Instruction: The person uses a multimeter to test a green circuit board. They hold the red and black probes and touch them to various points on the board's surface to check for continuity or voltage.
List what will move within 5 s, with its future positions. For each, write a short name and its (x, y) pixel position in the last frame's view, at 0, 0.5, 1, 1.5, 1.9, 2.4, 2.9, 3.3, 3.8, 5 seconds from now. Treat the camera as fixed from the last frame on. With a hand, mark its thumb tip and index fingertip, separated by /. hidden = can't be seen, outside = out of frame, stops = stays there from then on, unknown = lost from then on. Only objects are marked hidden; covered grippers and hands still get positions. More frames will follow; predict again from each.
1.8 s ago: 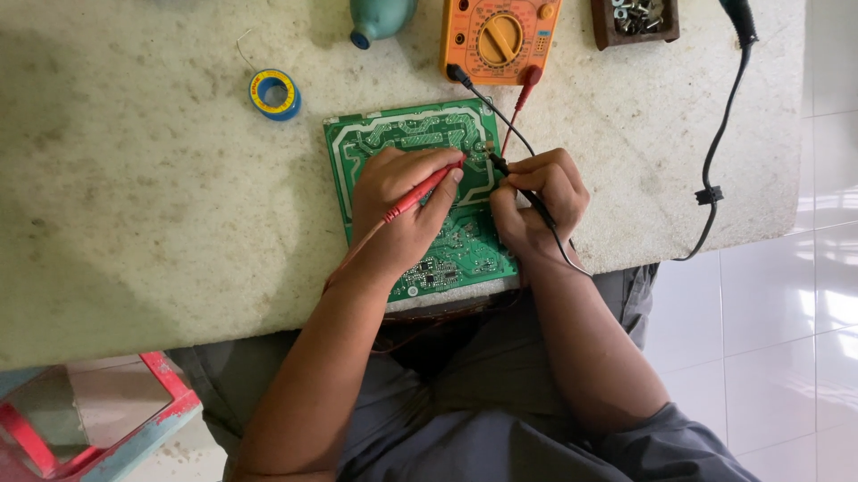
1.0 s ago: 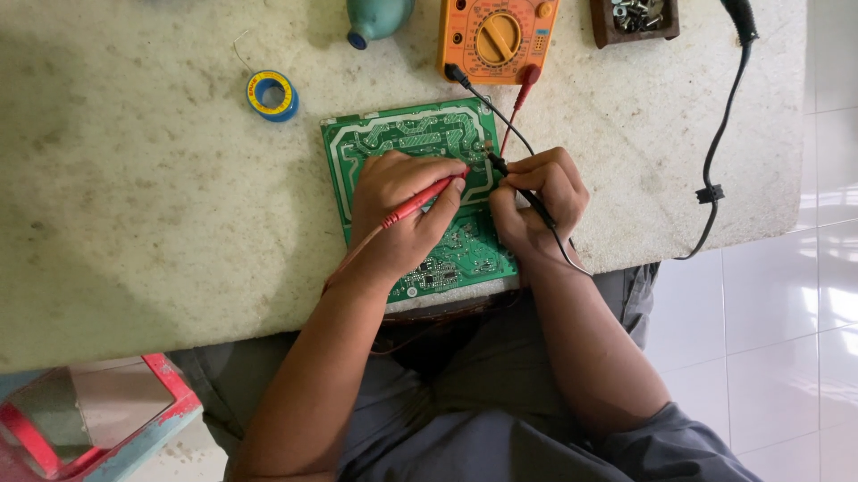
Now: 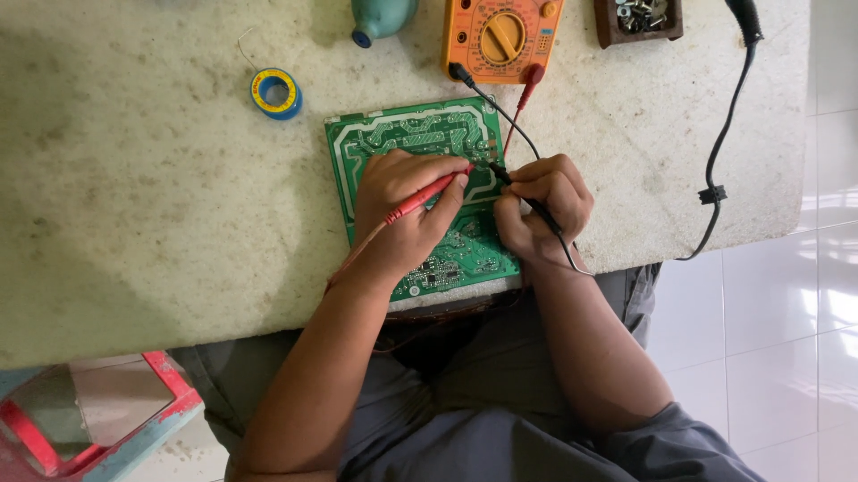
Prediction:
left hand: (464, 173)/(472, 169) (462, 173)/(474, 165) (466, 171)/(474, 167) (467, 171)/(472, 168) (468, 171)/(473, 170) (468, 171)/(475, 169) (458, 160)/(467, 153) stops

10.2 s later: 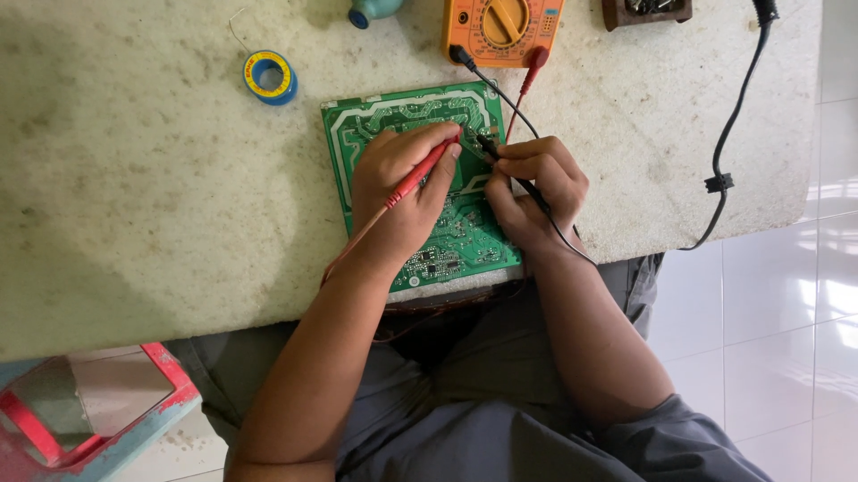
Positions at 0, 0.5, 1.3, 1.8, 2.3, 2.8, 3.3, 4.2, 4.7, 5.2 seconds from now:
left hand: (457, 142)/(462, 128) (443, 140)/(449, 128) (440, 145)/(445, 138) (439, 143)/(445, 136) (439, 143)/(445, 138) (440, 144)/(447, 137) (442, 145)/(450, 141) (444, 144)/(451, 137) (443, 144)/(448, 139) (442, 138)/(446, 126)

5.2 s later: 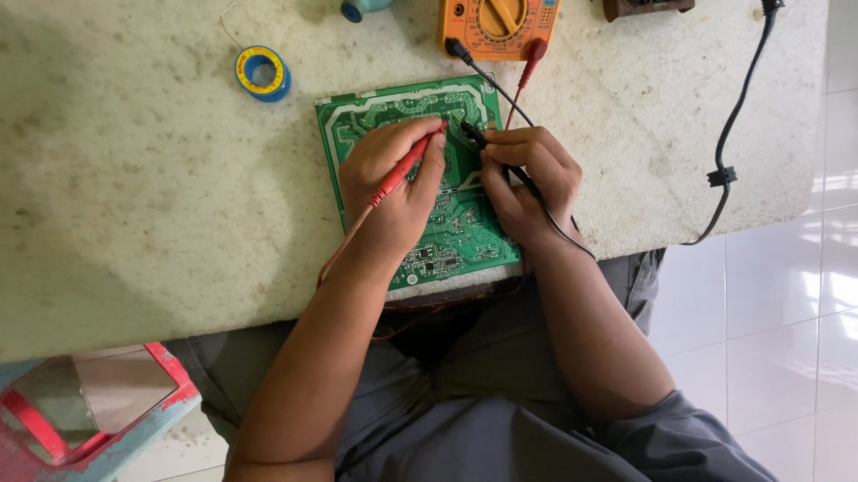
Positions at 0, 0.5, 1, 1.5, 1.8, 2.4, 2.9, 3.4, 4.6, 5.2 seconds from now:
red multimeter probe: (406, 163) (405, 163) (406, 163) (387, 175) (363, 236) (348, 259) (390, 267) stops
black multimeter probe: (504, 159) (505, 159) (504, 159) (567, 159) (590, 171) (581, 210) (533, 200) (532, 216) stops
left hand: (438, 134)/(442, 122) (437, 132)/(440, 121) (438, 133)/(441, 125) (429, 149)/(431, 136) (402, 206)/(404, 192) (377, 231)/(376, 223) (434, 246)/(435, 248) (431, 240)/(429, 244) (432, 243)/(432, 249) (429, 245)/(430, 253)
right hand: (486, 147)/(487, 153) (487, 146)/(488, 152) (486, 146)/(488, 153) (559, 166)/(555, 153) (560, 155)/(579, 164) (551, 205)/(563, 205) (496, 204)/(508, 206) (497, 215)/(506, 221) (497, 211)/(500, 220) (495, 209)/(500, 217)

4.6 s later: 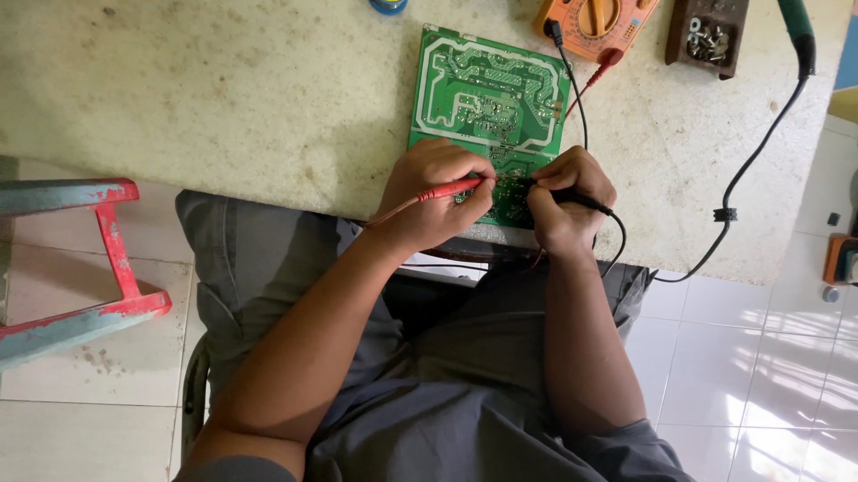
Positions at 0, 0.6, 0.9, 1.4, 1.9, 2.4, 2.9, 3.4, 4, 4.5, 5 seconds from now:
right hand: (543, 186)/(546, 192) (541, 184)/(545, 190) (542, 185)/(545, 190) (541, 186)/(545, 191) (547, 188)/(552, 192) (559, 185)/(559, 188) stops

